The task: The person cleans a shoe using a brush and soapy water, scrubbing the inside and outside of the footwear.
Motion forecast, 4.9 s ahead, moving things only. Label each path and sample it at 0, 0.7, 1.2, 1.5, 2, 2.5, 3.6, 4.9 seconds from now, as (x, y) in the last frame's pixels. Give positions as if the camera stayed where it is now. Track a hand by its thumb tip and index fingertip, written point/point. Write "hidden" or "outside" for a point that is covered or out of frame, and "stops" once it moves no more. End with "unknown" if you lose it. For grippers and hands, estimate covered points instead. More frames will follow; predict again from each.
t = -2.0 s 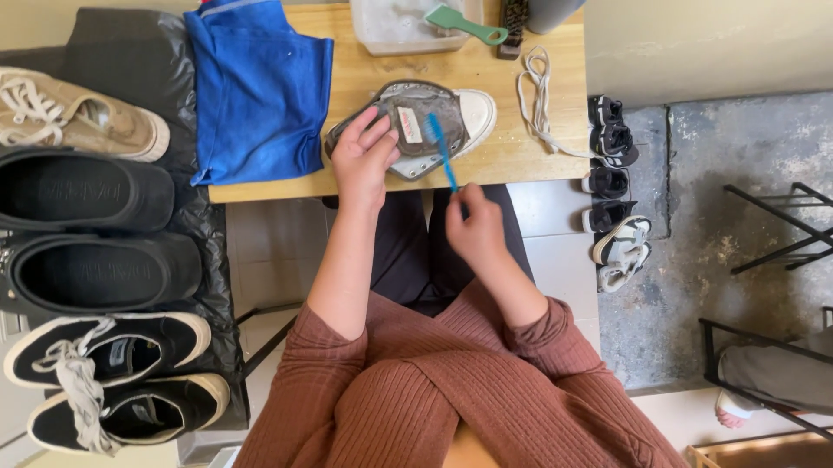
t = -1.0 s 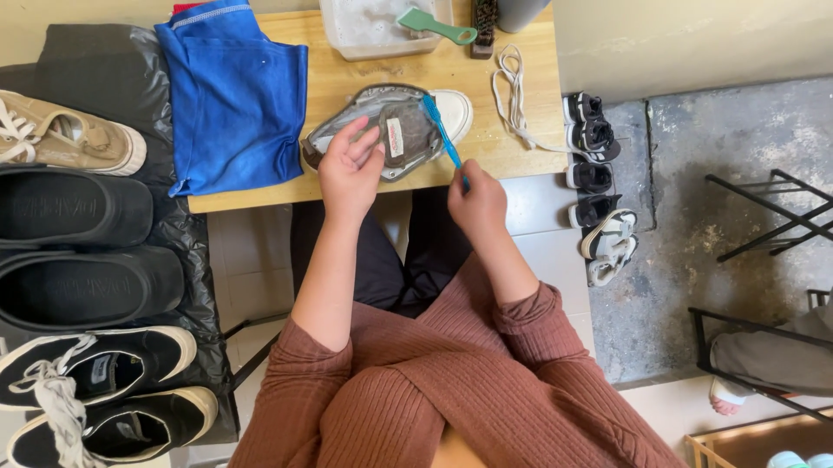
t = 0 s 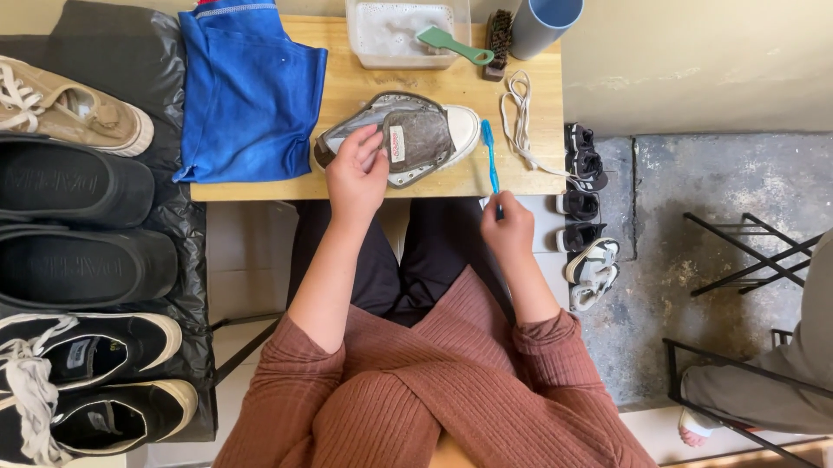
blue toothbrush: (492, 165) (473, 189) (445, 214) (439, 202) (463, 180) (444, 166) (423, 187) (414, 45)
left hand: (384, 153)/(373, 124) (372, 124)/(371, 92) (387, 134)/(385, 135) (389, 168)/(388, 152) (387, 176)/(382, 173) (389, 180)/(384, 180) (354, 181)/(328, 140) (347, 169)/(328, 140)
right hand: (494, 199)/(494, 209) (489, 219)/(493, 231) (469, 237)/(471, 237) (460, 225)/(463, 223) (486, 208)/(486, 212) (465, 184)/(475, 185) (433, 220)/(433, 226) (431, 64)/(437, 65)

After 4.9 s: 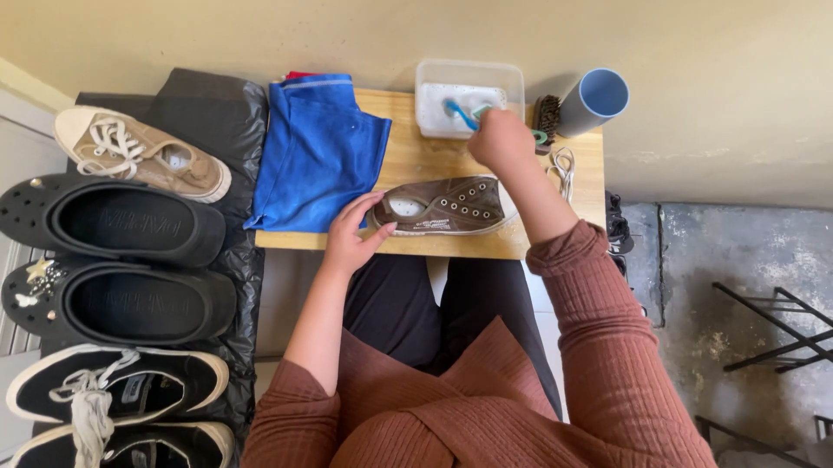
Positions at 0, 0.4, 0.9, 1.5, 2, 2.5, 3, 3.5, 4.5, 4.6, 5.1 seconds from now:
blue toothbrush: (466, 118) (476, 112) (475, 211) (470, 240) (462, 247) (429, 251) (488, 242) (491, 255) (491, 127) (482, 117) (440, 197)
left hand: (397, 225)/(383, 197) (396, 222)/(382, 196) (399, 214)/(384, 201) (390, 211)/(380, 208) (390, 210)/(376, 211) (393, 211)/(377, 211) (392, 211)/(376, 213) (392, 212)/(377, 213) (414, 240)/(400, 197) (405, 238)/(404, 203) (391, 225)/(403, 220)
right hand: (480, 136)/(485, 136) (495, 133)/(497, 138) (488, 245)/(487, 252) (477, 272)/(478, 278) (472, 280)/(472, 284) (440, 285)/(441, 296) (493, 274)/(494, 284) (500, 287)/(502, 291) (502, 150)/(507, 156) (498, 137)/(501, 141) (456, 235)/(459, 242)

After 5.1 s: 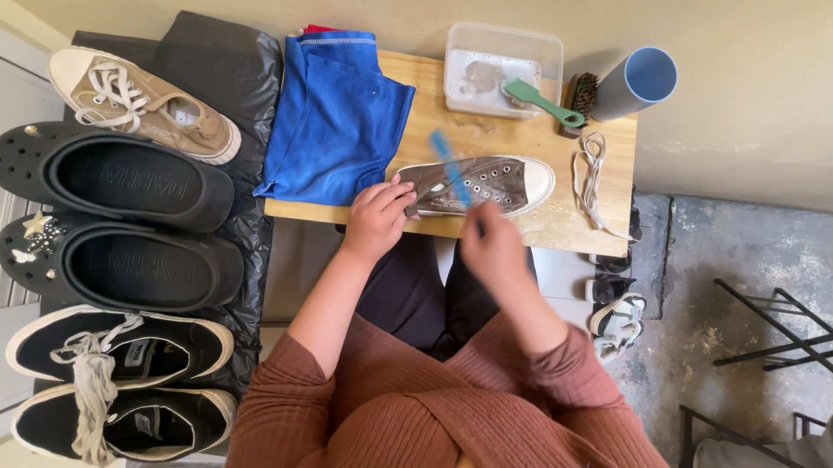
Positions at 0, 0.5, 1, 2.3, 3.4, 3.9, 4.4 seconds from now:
blue toothbrush: (456, 175) (467, 193) (428, 207) (518, 221) (517, 117) (512, 93) (437, 222)
left hand: (401, 202)/(415, 197) (400, 204)/(414, 198) (402, 201)/(415, 196) (408, 202)/(415, 192) (407, 168)/(398, 165) stops
right hand: (469, 217)/(472, 225) (477, 226)/(478, 232) (443, 242)/(446, 247) (521, 253)/(527, 259) (523, 145)/(532, 151) (525, 122)/(530, 127) (452, 254)/(456, 265)

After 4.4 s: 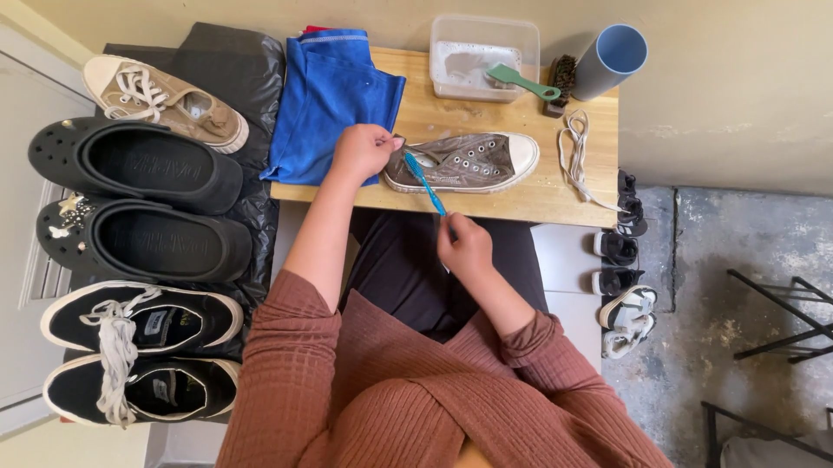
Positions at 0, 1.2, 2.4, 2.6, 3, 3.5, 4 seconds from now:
blue toothbrush: (429, 191) (435, 205) (450, 205) (425, 200) (428, 195) (430, 198) (420, 197)
right hand: (445, 221)/(450, 232) (457, 232)/(461, 246) (477, 228)/(481, 235) (450, 224)/(455, 232) (455, 221)/(461, 230) (459, 221)/(465, 230) (449, 218)/(457, 225)

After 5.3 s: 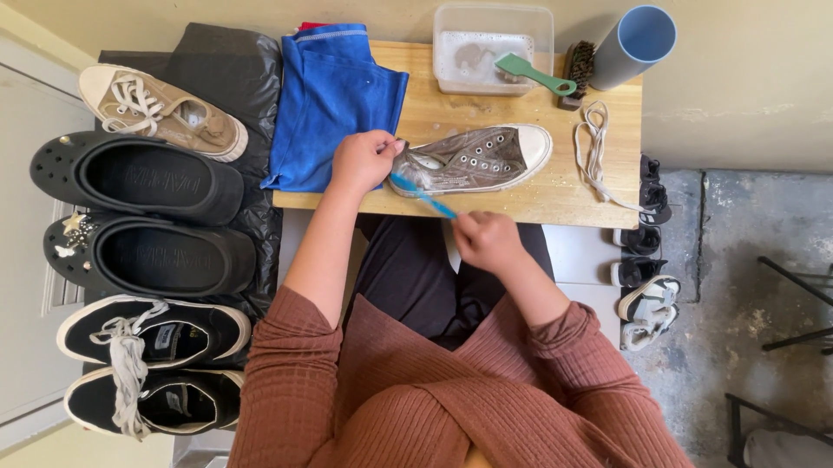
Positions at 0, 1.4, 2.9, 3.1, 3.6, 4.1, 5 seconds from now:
blue toothbrush: (429, 202) (527, 190) (486, 120) (504, 57) (495, 55) (429, 164) (479, 156)
unlaced brown canvas sneaker: (471, 159) (465, 149) stops
left hand: (398, 146)/(398, 147) (392, 143)/(385, 143) (405, 172)/(408, 175) stops
right hand: (458, 226)/(465, 234) (535, 223)/(540, 235) (496, 156)/(506, 162) (518, 87)/(527, 93) (510, 93)/(521, 95) (445, 198)/(454, 202) (485, 190)/(489, 198)

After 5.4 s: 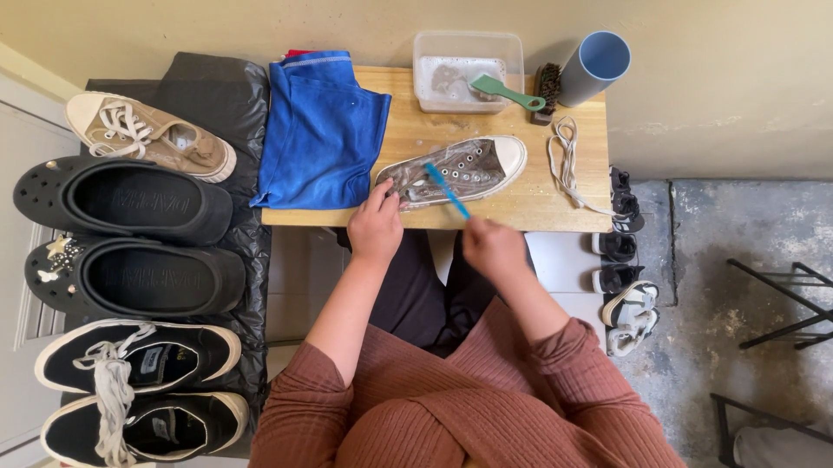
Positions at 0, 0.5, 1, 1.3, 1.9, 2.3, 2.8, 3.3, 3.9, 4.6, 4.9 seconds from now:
blue toothbrush: (452, 195) (480, 192) (511, 190) (493, 201) (434, 186) (425, 205) (539, 174) (512, 159) (469, 120) (469, 121) (482, 113)
unlaced brown canvas sneaker: (449, 172) (448, 172) (448, 175) (449, 173) (449, 171) (449, 171) (448, 181) (454, 193) (450, 203) stops
left hand: (395, 198)/(396, 198) (400, 199)/(395, 197) (402, 200)/(395, 199) (402, 199)/(395, 196) (394, 198)/(395, 197) (394, 200)/(395, 198) (398, 208)/(394, 204) (406, 221)/(401, 217) (408, 230)/(404, 226) stops
right hand: (470, 230)/(477, 238) (494, 228)/(500, 232) (526, 227)/(532, 233) (505, 236)/(513, 242) (446, 220)/(457, 226) (444, 240)/(453, 247) (542, 210)/(549, 224) (515, 186)/(526, 191) (478, 145)/(484, 147) (483, 141)/(485, 145) (494, 141)/(499, 145)

